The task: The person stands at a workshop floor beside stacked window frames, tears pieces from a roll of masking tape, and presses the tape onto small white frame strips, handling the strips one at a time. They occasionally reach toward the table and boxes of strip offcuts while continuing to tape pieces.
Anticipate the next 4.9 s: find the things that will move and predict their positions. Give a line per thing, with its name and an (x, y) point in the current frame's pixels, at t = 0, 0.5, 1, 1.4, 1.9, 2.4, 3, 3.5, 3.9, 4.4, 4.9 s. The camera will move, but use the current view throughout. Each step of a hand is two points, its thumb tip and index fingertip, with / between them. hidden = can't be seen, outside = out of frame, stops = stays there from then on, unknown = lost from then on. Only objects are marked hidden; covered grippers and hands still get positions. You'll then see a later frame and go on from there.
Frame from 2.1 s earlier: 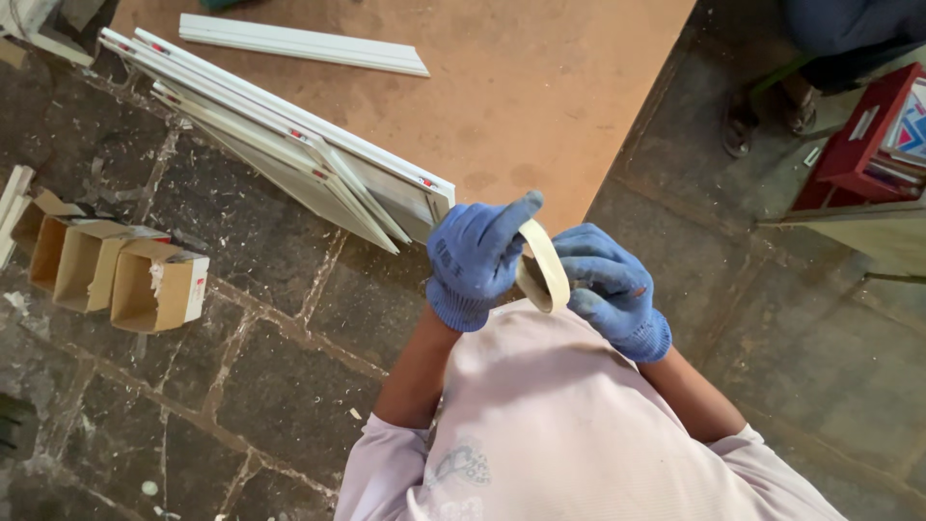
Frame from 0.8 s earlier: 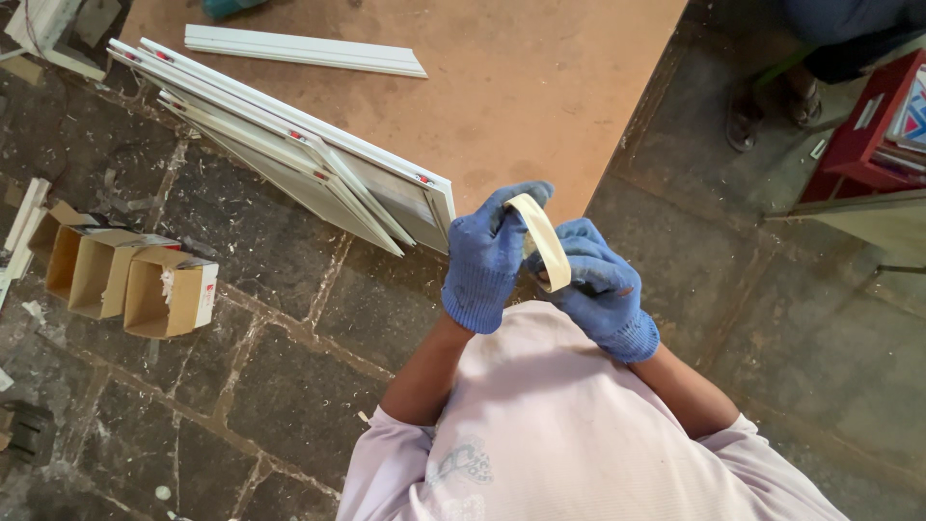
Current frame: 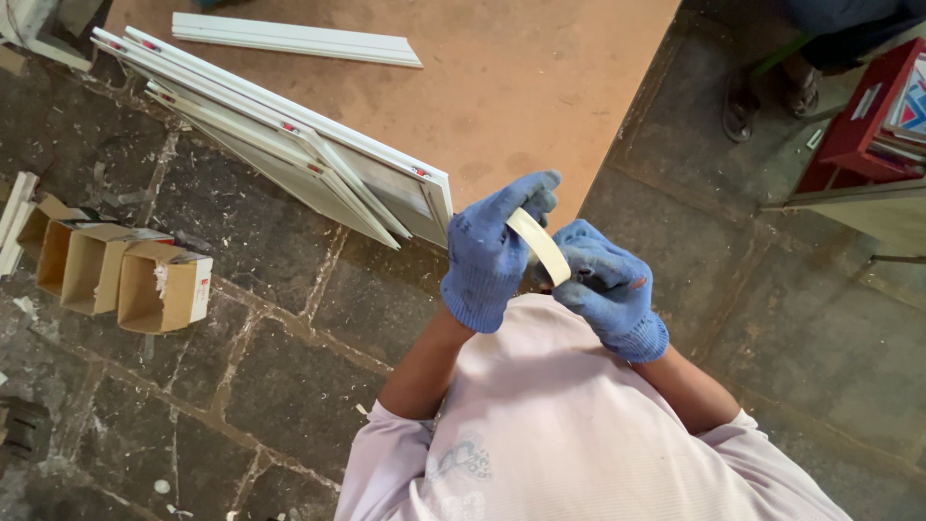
roll of masking tape: (537, 249) (541, 275) (576, 276) (568, 282) (564, 281) (569, 282) (564, 269) (549, 264) (550, 263) (521, 263) (480, 283)
left hand: (523, 213)/(550, 174) (539, 230)/(550, 185) (564, 245)/(584, 186) (541, 255)/(576, 189) (547, 250)/(566, 188) (552, 257)/(576, 195) (544, 240)/(566, 179) (531, 234)/(548, 171) (529, 233)/(556, 170) (513, 229)/(533, 180) (478, 245)/(489, 227)
right hand: (559, 292)/(546, 266) (551, 295)/(590, 277) (590, 272)/(626, 276) (588, 292)/(638, 296) (577, 279)/(611, 280) (592, 275)/(621, 297) (570, 261)/(610, 265) (571, 273)/(637, 277) (571, 261)/(606, 259) (558, 264)/(566, 245) (498, 295)/(516, 276)

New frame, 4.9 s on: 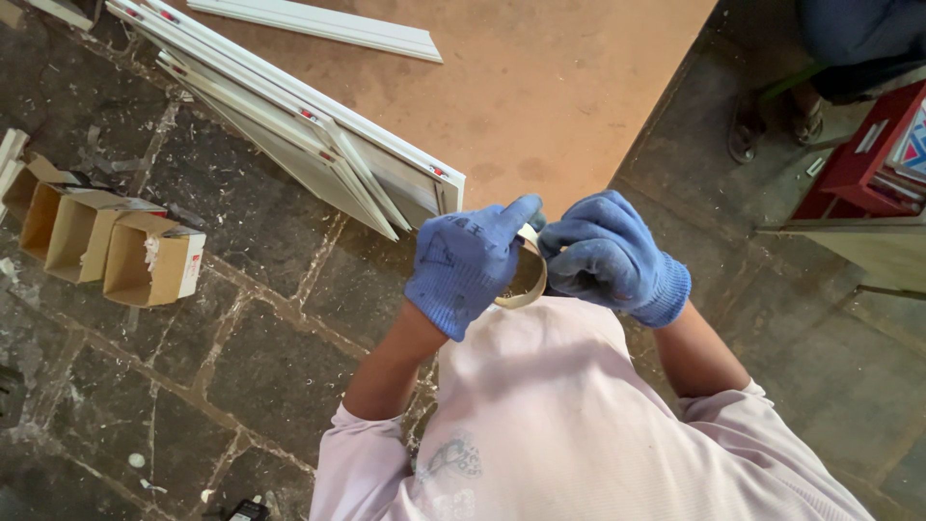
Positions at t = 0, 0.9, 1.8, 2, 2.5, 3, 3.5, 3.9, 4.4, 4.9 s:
roll of masking tape: (521, 268) (496, 289) (479, 305) (479, 307) (485, 296) (450, 290) (456, 304) (488, 275) (470, 325) (517, 343)
left hand: (521, 233)/(532, 218) (498, 251)/(507, 236) (491, 264)/(506, 257) (491, 269)/(508, 262) (497, 272)/(514, 267) (452, 263)/(468, 249) (437, 287)/(445, 261) (404, 322)/(408, 305) (452, 353)/(462, 344) (506, 361)/(500, 340)
right hand: (536, 280)/(559, 263) (519, 280)/(530, 277) (502, 294)/(519, 286) (507, 293)/(522, 287) (501, 299)/(508, 289) (478, 310)/(467, 290) (454, 336)/(448, 326) (489, 303)/(478, 292) (469, 352)/(467, 335) (525, 357)/(517, 355)

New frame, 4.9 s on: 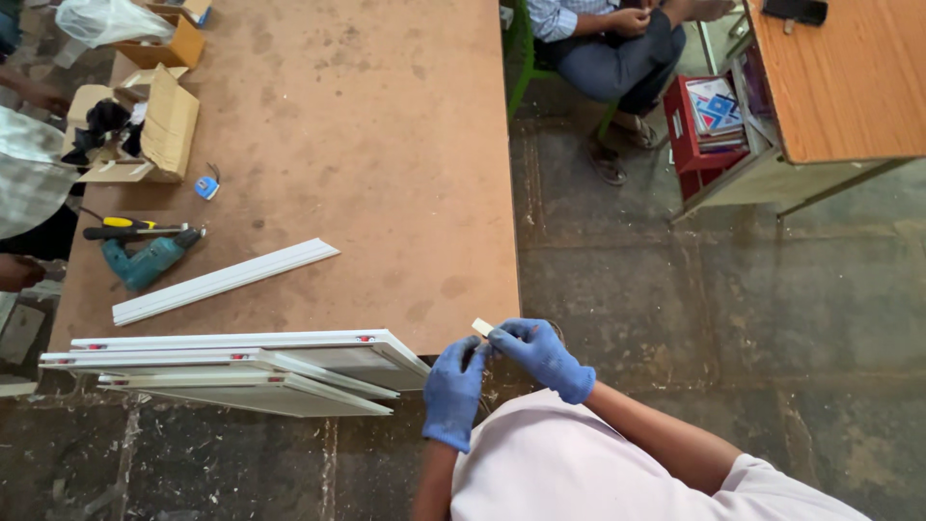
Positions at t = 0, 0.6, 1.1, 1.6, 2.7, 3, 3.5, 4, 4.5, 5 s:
roll of masking tape: (483, 333) (493, 331) (491, 333) (486, 333) (505, 296) (498, 276) (463, 311) (402, 459) outside outside
left hand: (483, 349)/(472, 340) (477, 322)/(480, 314) (474, 328)/(478, 323) (465, 328)/(470, 324) (464, 292)/(470, 290) (497, 275)/(483, 267) (445, 321)/(443, 317) (375, 481)/(371, 479) outside outside
right hand: (494, 336)/(491, 344) (501, 349)/(499, 343) (500, 355)/(502, 351) (496, 353)/(498, 348) (518, 313)/(512, 309) (517, 290)/(512, 285) (482, 313)/(476, 309) (409, 446)/(415, 442) outside outside

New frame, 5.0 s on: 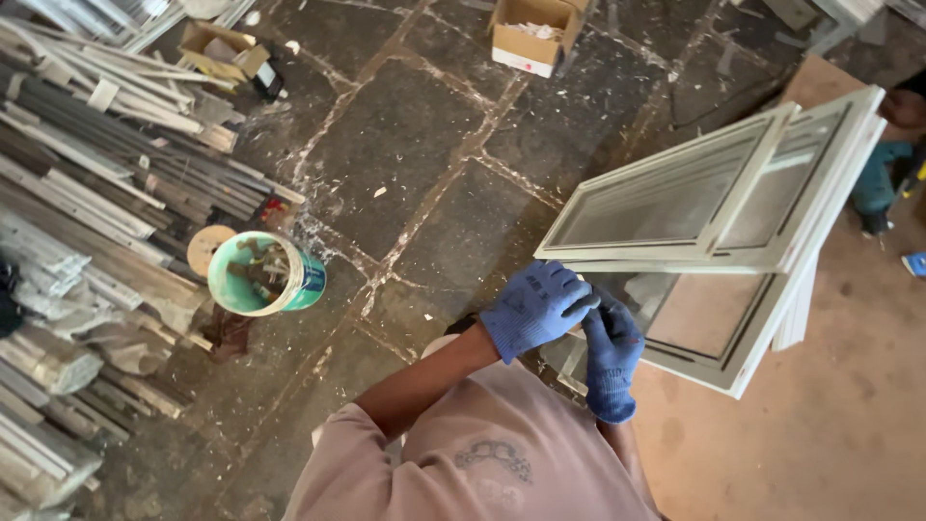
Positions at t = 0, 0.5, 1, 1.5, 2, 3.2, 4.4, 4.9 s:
roll of masking tape: (579, 307) (577, 273) (605, 337) hidden hidden outside outside outside
left hand: (592, 305)/(582, 299) (590, 293)/(576, 285) (590, 254)/(600, 255) (567, 354)/(559, 350) (584, 429)/(573, 412) outside outside outside
right hand: (588, 311)/(596, 290) (589, 294)/(594, 274) (622, 327)/(626, 321) (580, 454)/(579, 457) (611, 489)/(609, 494) outside outside outside

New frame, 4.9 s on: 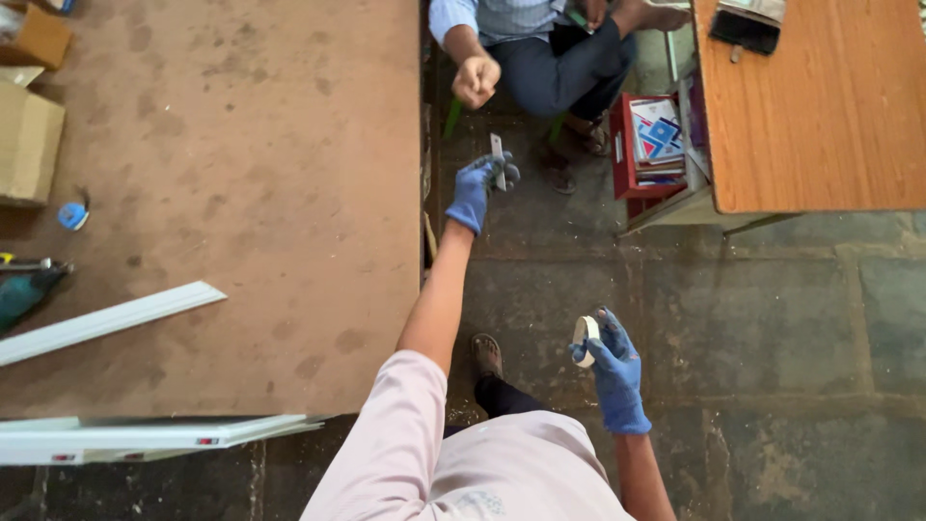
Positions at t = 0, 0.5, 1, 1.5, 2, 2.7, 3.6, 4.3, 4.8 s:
roll of masking tape: (584, 342) (435, 347) (298, 450) outside outside outside outside outside outside
metal utility knife blade: (498, 161) (433, 362) (286, 455) outside outside outside outside outside outside
left hand: (510, 137)/(522, 131) (427, 367)/(430, 355) outside/(216, 515) outside outside outside outside outside outside
right hand: (587, 326)/(597, 293) (445, 354)/(433, 342) (316, 441)/(310, 445) outside outside outside outside outside outside

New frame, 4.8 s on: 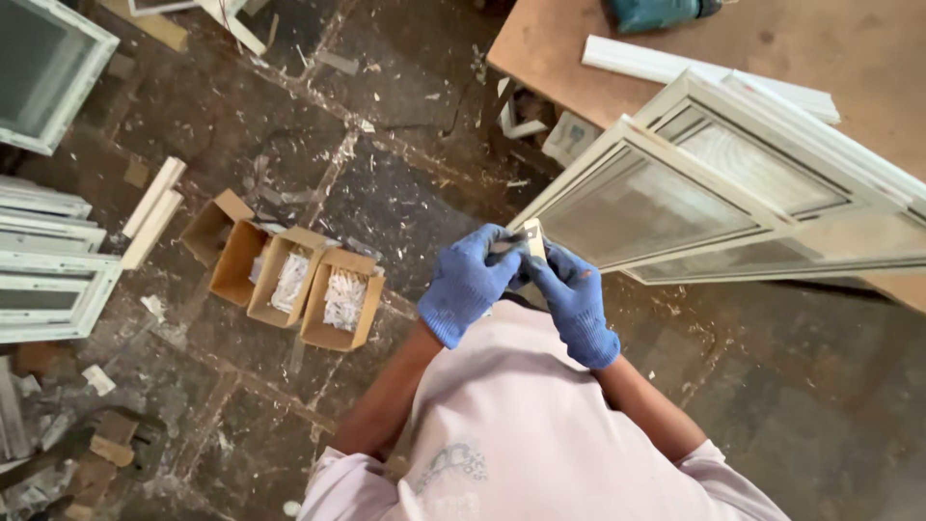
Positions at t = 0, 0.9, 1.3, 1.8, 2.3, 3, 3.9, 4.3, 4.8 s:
roll of masking tape: (534, 243) (590, 151) (555, 129) (538, 129) (531, 105) (519, 66) (502, 107) (508, 114) (516, 96)
metal utility knife blade: (515, 237) (578, 137) (549, 110) (523, 117) (504, 136) (509, 137) (488, 88) (495, 130) (507, 155)
left hand: (519, 250)/(511, 237) (583, 147)/(568, 141) (549, 113)/(532, 122) (530, 121)/(521, 124) (515, 140)/(500, 144) (501, 132)/(488, 145) (480, 82)/(485, 92) (492, 131)/(498, 135) (503, 157)/(500, 162)
right hand: (531, 258)/(522, 243) (585, 168)/(579, 152) (561, 150)/(549, 136) (588, 122)/(539, 130) (580, 91)/(535, 98) (555, 101)/(529, 92) (548, 127)/(492, 140) (577, 104)/(505, 121) (573, 60)/(516, 82)

